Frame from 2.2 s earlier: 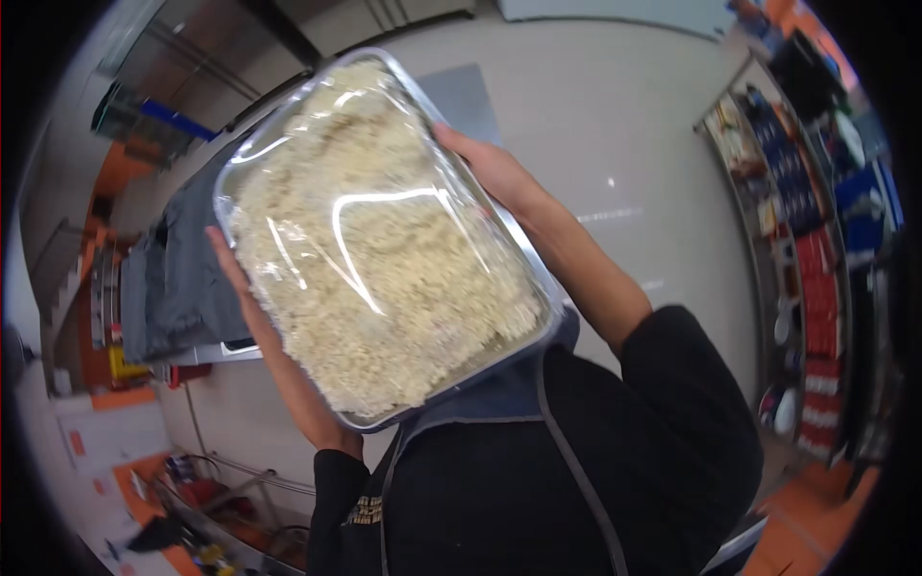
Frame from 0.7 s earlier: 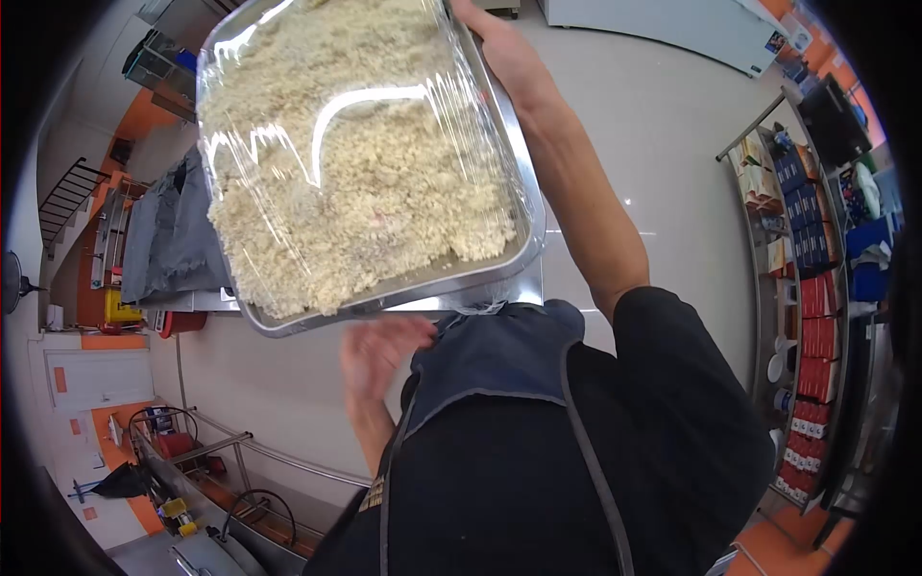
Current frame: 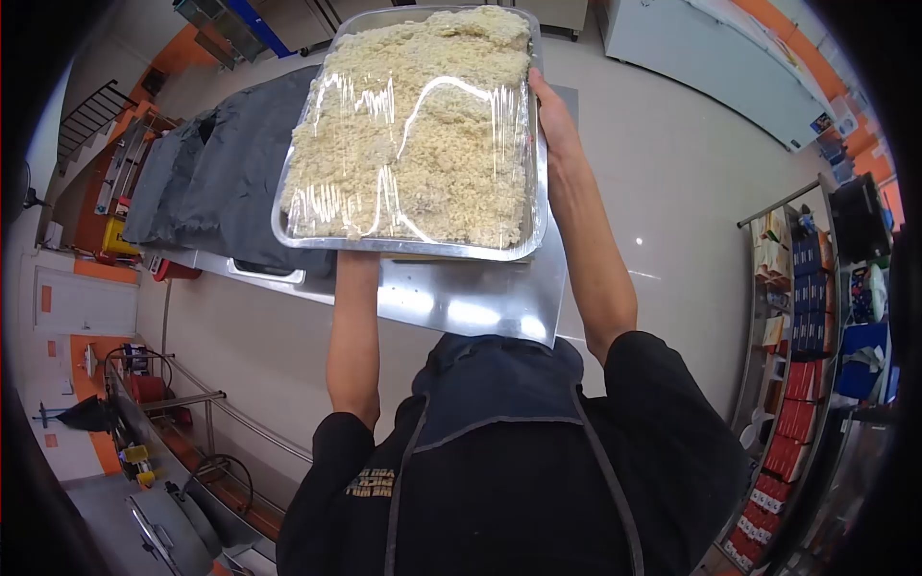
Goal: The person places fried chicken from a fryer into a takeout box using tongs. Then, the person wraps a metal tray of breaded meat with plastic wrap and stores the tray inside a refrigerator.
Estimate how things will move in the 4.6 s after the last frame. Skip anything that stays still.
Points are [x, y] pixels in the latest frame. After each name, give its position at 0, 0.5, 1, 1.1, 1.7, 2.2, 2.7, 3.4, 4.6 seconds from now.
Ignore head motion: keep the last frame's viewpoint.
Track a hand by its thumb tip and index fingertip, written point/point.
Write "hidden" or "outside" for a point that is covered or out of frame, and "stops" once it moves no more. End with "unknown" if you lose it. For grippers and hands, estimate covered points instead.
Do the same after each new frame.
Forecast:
metal tray of breaded meat: [418, 127] [419, 96] [427, 108] [431, 110] [442, 121] [448, 113] [468, 159] stops
yellowish roll of plastic wrap: hidden [451, 251] [451, 251] [451, 251] [451, 251] [451, 251] [451, 251] [437, 295] [390, 390]
left hand: [336, 174]/[367, 153] [360, 123]/[383, 115] [374, 134]/[392, 128] [375, 133]/[394, 128] [381, 151]/[378, 144] [392, 153]/[397, 158] [398, 178]/[397, 190] [368, 257]/[369, 268] [313, 372]/[324, 372]
right hand: [531, 73]/[500, 73] [499, 60]/[480, 64] [492, 81]/[480, 87] [493, 83]/[480, 90] [500, 98]/[501, 114] [509, 141]/[517, 152] [525, 186]/[533, 195] [501, 297]/[507, 311] [446, 420]/[444, 427]

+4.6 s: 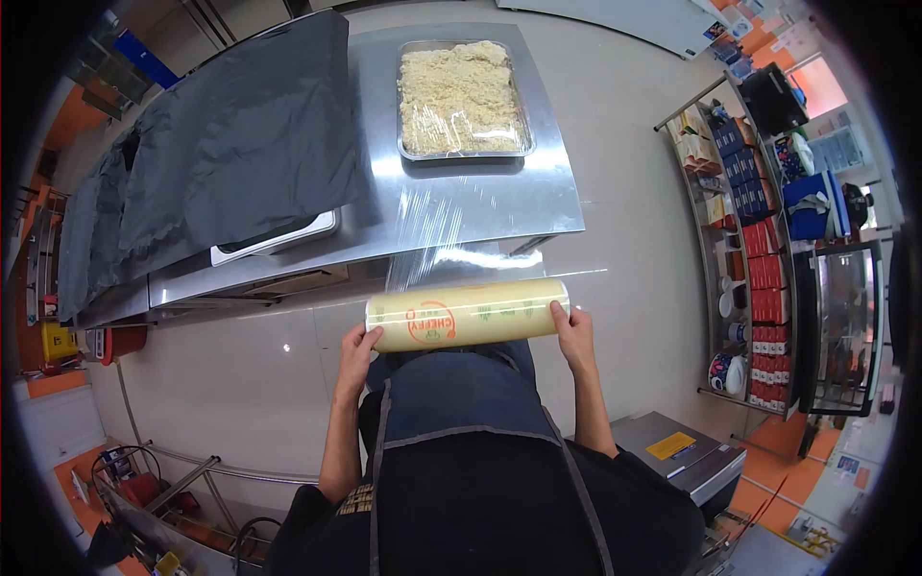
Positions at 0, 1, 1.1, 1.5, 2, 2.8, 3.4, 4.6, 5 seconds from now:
yellowish roll of plastic wrap: [467, 315] outside outside outside outside [442, 23] stops
left hand: [377, 328]/[386, 325] [276, 1]/outside outside outside [388, 5]/[386, 2] [403, 37]/[401, 46] [400, 51]/[393, 60] [466, 30]/[463, 30] [505, 31]/[509, 32]
right hand: [556, 304]/[549, 319] outside outside outside outside [495, 37]/[498, 46] [498, 49]/[502, 54] [508, 39]/[503, 40] [493, 48]/[494, 51]

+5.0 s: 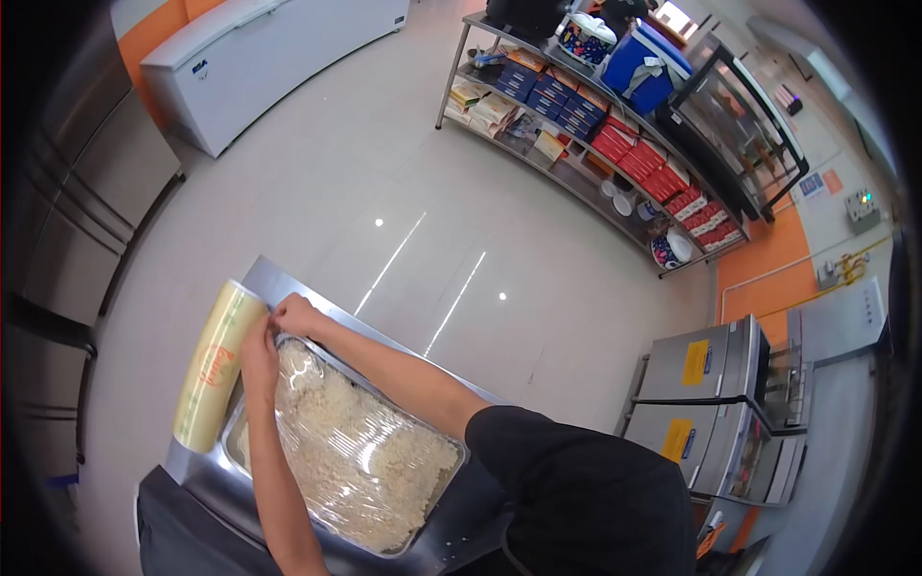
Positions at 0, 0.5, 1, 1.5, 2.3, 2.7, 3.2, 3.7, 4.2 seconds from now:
left hand: [269, 328]/[271, 316] [270, 329]/[265, 320] [242, 362]/[243, 352] [249, 366]/[244, 351] [252, 356]/[252, 339] [234, 347]/[232, 349] [233, 353]/[230, 352] [230, 356]/[227, 349] [240, 382]/[244, 373]
right hand: [271, 326]/[275, 321] [304, 326]/[312, 327] [295, 293]/[292, 292] [258, 348]/[259, 347] [265, 340]/[277, 341] [275, 338]/[286, 325] [258, 356]/[263, 349] [278, 305]/[281, 302] [246, 373]/[263, 357]

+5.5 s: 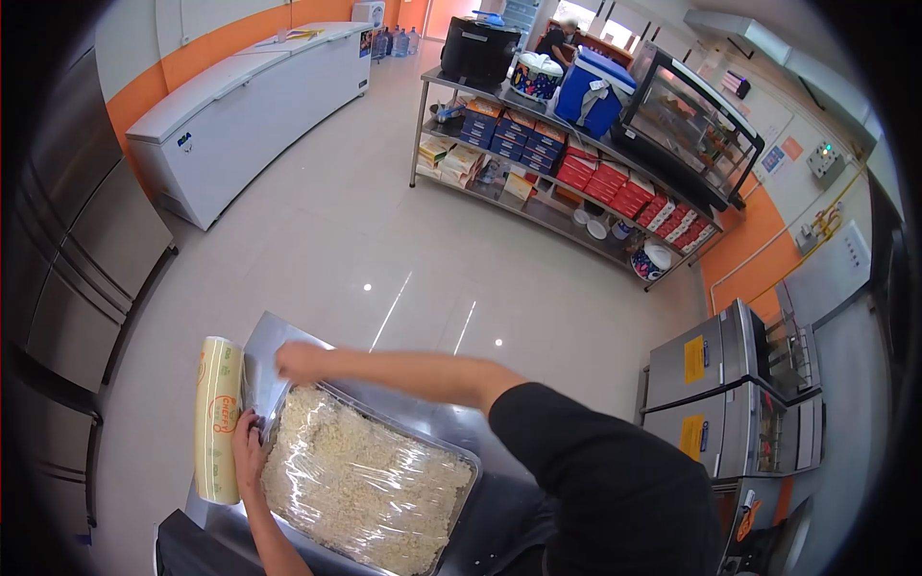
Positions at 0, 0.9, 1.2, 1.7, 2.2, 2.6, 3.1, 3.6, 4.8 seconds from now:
left hand: [252, 430]/[255, 419] [220, 423]/[238, 413] [233, 436]/[246, 434] [234, 437]/[245, 434] [232, 471]/[241, 467] [239, 472]/[240, 468] [239, 477]/[234, 467] [237, 491]/[238, 477] [236, 491]/[240, 477]
right hand: [284, 379]/[290, 377] [257, 458]/[260, 453] [252, 455]/[260, 448] [260, 422]/[271, 413] [241, 468]/[253, 458] [253, 434]/[272, 421] [294, 360]/[300, 350] [243, 489]/[240, 488] [233, 455]/[257, 439]

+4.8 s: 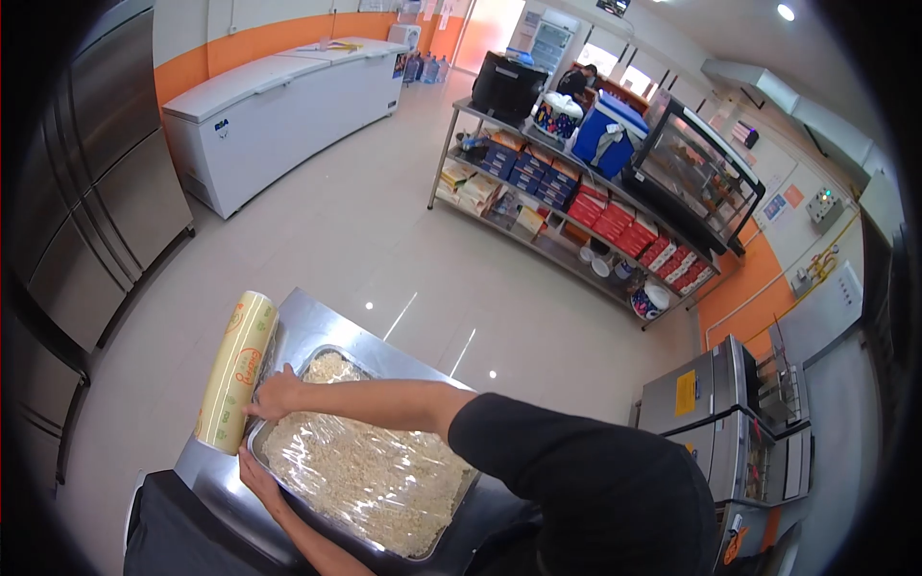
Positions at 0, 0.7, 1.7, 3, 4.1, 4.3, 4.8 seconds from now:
yellowish roll of plastic wrap: [236, 372] [236, 372] [219, 337] hidden [698, 277] [669, 270] [580, 207]
left hand: [240, 449]/[245, 438] [244, 451]/[248, 451] [243, 452]/[260, 460] [249, 447]/[258, 447] [704, 310]/[673, 263] [712, 279]/[680, 223] [609, 173]/[564, 154]
right hand: [247, 409]/[272, 401] [365, 320]/[371, 318] [232, 247]/[252, 251] unknown

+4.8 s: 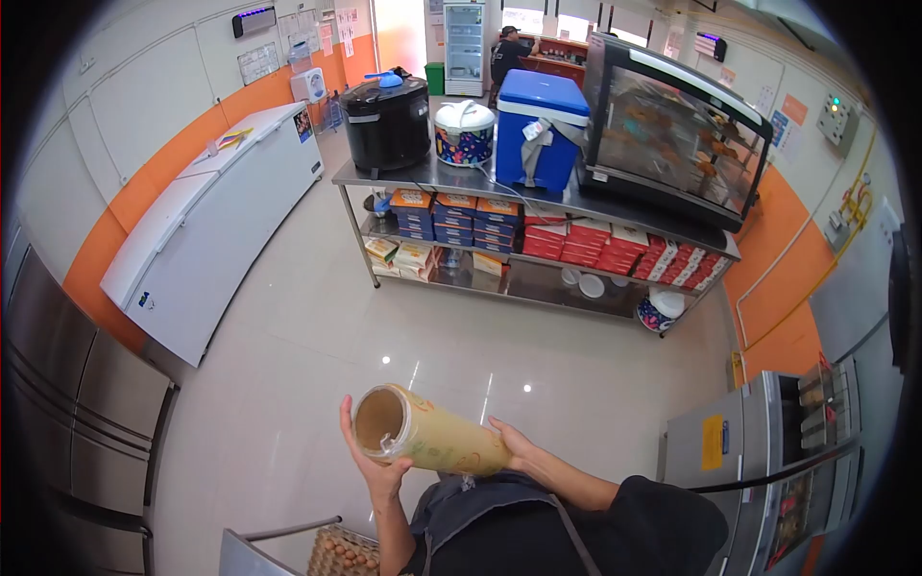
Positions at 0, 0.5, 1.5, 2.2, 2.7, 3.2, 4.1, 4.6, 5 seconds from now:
yellowish roll of plastic wrap: [432, 433] [354, 297] [286, 195] [363, 141] [376, 136] [376, 133] hidden hidden hidden
left hand: [407, 462]/[346, 398] [296, 289]/[310, 283] [273, 205]/[281, 215] [267, 210]/[267, 216] [300, 151]/[299, 155] [355, 138]/[356, 142] unknown
right hand: [489, 415]/[467, 428] [404, 292]/[402, 300] [288, 180]/[294, 180] [356, 146]/[357, 145] [373, 138]/[376, 136] [374, 135]/[375, 135] [356, 149]/[358, 151] [307, 184]/[306, 187] [281, 227]/[279, 228]

